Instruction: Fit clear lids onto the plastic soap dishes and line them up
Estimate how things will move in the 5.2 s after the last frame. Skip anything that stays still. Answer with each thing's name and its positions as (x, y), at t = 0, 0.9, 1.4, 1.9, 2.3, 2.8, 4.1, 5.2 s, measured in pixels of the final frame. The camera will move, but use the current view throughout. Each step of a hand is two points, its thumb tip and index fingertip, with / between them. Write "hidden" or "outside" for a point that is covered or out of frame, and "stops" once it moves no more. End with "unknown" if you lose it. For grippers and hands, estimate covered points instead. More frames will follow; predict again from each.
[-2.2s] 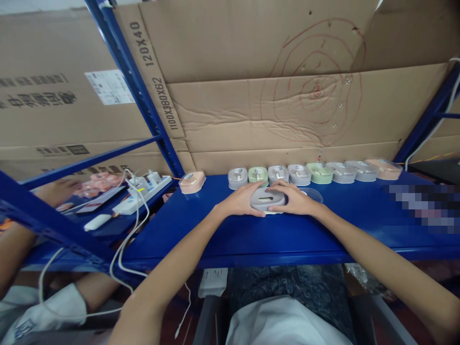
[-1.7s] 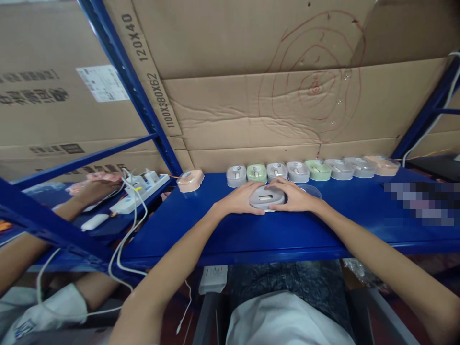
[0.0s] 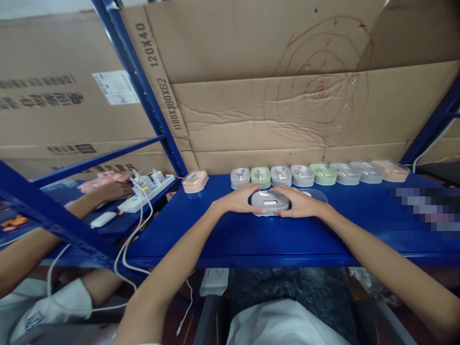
clear plastic lid: (312, 196) (306, 200) (310, 180) (275, 199) stops
left hand: (265, 215)/(267, 191) (263, 199)/(263, 188) (272, 219)/(273, 187) (275, 220)/(273, 183) (274, 219)/(274, 190) stops
right hand: (275, 216)/(267, 194) (303, 205)/(298, 185) (305, 192)/(305, 181) (277, 214)/(273, 192) (277, 215)/(272, 194) (275, 214)/(271, 192) (276, 219)/(267, 192) (273, 216)/(267, 191)

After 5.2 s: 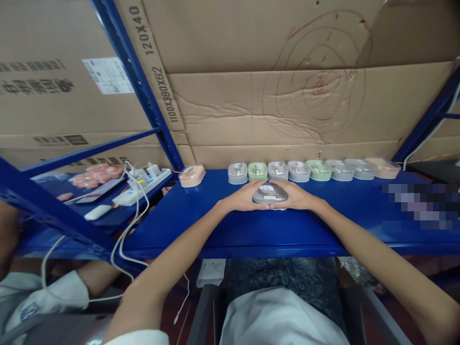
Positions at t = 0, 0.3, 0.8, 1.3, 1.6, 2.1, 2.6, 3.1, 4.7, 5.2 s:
lavender soap dish: (270, 196) (271, 195) (270, 195) (271, 195) (270, 195) (246, 200) (220, 191) (218, 175) stops
clear plastic lid: (270, 192) (271, 191) (270, 191) (271, 192) (270, 191) (247, 196) (221, 187) (218, 171) stops
peach soap dish: (191, 175) (191, 175) (191, 175) (191, 175) (191, 175) (191, 175) (191, 175) (191, 175) hidden (274, 196)
clear plastic lid: (190, 172) (190, 172) (190, 172) (190, 172) (190, 172) (190, 172) (190, 172) (190, 172) hidden (274, 192)
left hand: (271, 210)/(272, 182) (271, 210)/(271, 182) (270, 208)/(270, 181) (268, 211)/(272, 181) (268, 208)/(272, 189) (245, 216)/(243, 197) (224, 196)/(217, 188) (214, 182)/(218, 173) unknown
right hand: (269, 209)/(264, 184) (269, 209)/(264, 184) (268, 209)/(266, 183) (269, 210)/(264, 182) (268, 211)/(264, 184) (271, 188)/(266, 184) (271, 189)/(265, 191) (270, 191)/(266, 194) (267, 198)/(266, 189) (270, 208)/(270, 187)

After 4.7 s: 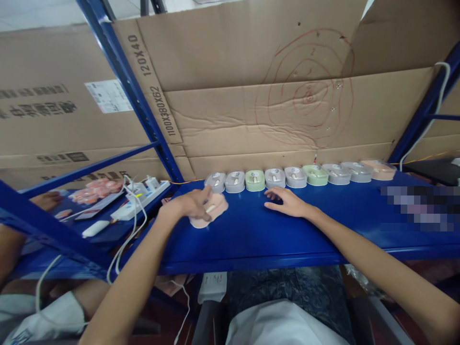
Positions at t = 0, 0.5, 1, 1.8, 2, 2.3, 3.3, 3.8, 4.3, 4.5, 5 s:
peach soap dish: hidden (270, 204) (270, 203) (263, 206) (262, 207) (264, 206) (266, 200) (272, 185) (269, 183) (266, 193) (265, 200)
clear plastic lid: hidden (270, 200) (270, 199) (299, 193) (300, 194) (306, 196) stops
cream soap dish base: hidden hidden hidden hidden hidden hidden (272, 213) (272, 210) (265, 205) (265, 208) (265, 212)
right hand: (265, 206)/(263, 197) (268, 217)/(267, 194) (268, 214)/(268, 194) (306, 206)/(301, 188) (302, 202)/(299, 186) (268, 219)/(260, 197) (268, 197)/(266, 194) (281, 176)/(278, 187) (279, 180)/(274, 190) (272, 194)/(267, 191) (268, 210)/(263, 196)

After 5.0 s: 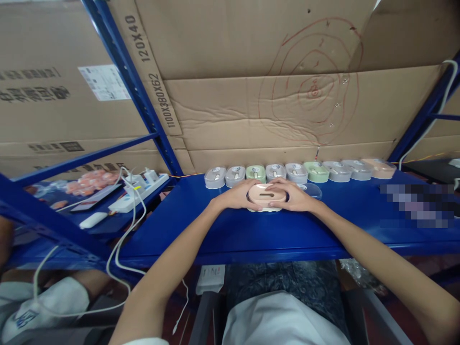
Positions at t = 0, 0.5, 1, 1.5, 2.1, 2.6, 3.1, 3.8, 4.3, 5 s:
clear plastic lid: (308, 192) (308, 192) (308, 192) (308, 192) (308, 192) (299, 188) (297, 178) (273, 195) stops
right hand: (269, 205)/(264, 191) (269, 207)/(263, 193) (268, 208)/(262, 194) (269, 212)/(261, 195) (269, 213)/(260, 197) (292, 199)/(289, 188) (289, 188)/(285, 175) (272, 205)/(264, 190) stops

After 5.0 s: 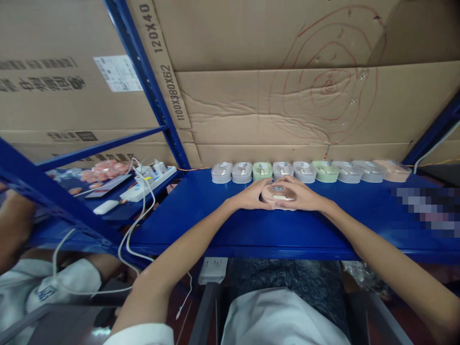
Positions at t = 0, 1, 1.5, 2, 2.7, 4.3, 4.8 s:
peach soap dish: (279, 196) (276, 197) (220, 195) (199, 172) (203, 174) stops
clear plastic lid: (279, 192) (276, 193) (220, 191) (198, 168) (202, 170) stops
right hand: (276, 204)/(269, 187) (275, 213)/(269, 182) (273, 210)/(268, 191) (273, 208)/(269, 196) (273, 208)/(270, 196) (386, 171)/(398, 168) unknown

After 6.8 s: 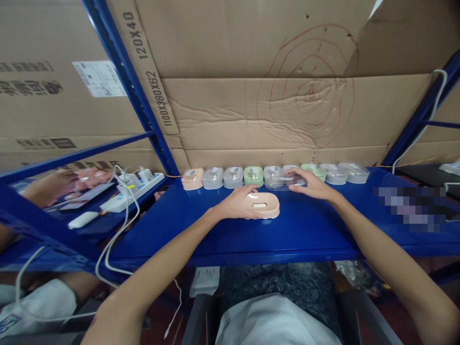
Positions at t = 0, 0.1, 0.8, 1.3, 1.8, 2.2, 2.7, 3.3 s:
peach soap dish: (262, 205) (261, 205) (261, 205) (262, 204) (262, 205) (262, 203) (262, 197) (260, 214)
clear plastic lid: (288, 179) (293, 182) (291, 193) stops
cream soap dish base: hidden hidden hidden hidden hidden (264, 214) (265, 210) (253, 196)
left hand: (263, 219)/(263, 189) (263, 218)/(264, 194) (263, 219)/(264, 195) (265, 221)/(268, 195) (262, 221)/(267, 194) (261, 220)/(264, 191) (261, 216)/(258, 181) (251, 202)/(252, 191)
right hand: (286, 188)/(283, 178) (291, 190)/(287, 180) (295, 201)/(287, 186) (268, 220)/(258, 193) (267, 217)/(259, 204) (266, 213)/(258, 203) (269, 199)/(262, 194) (267, 225)/(264, 211)

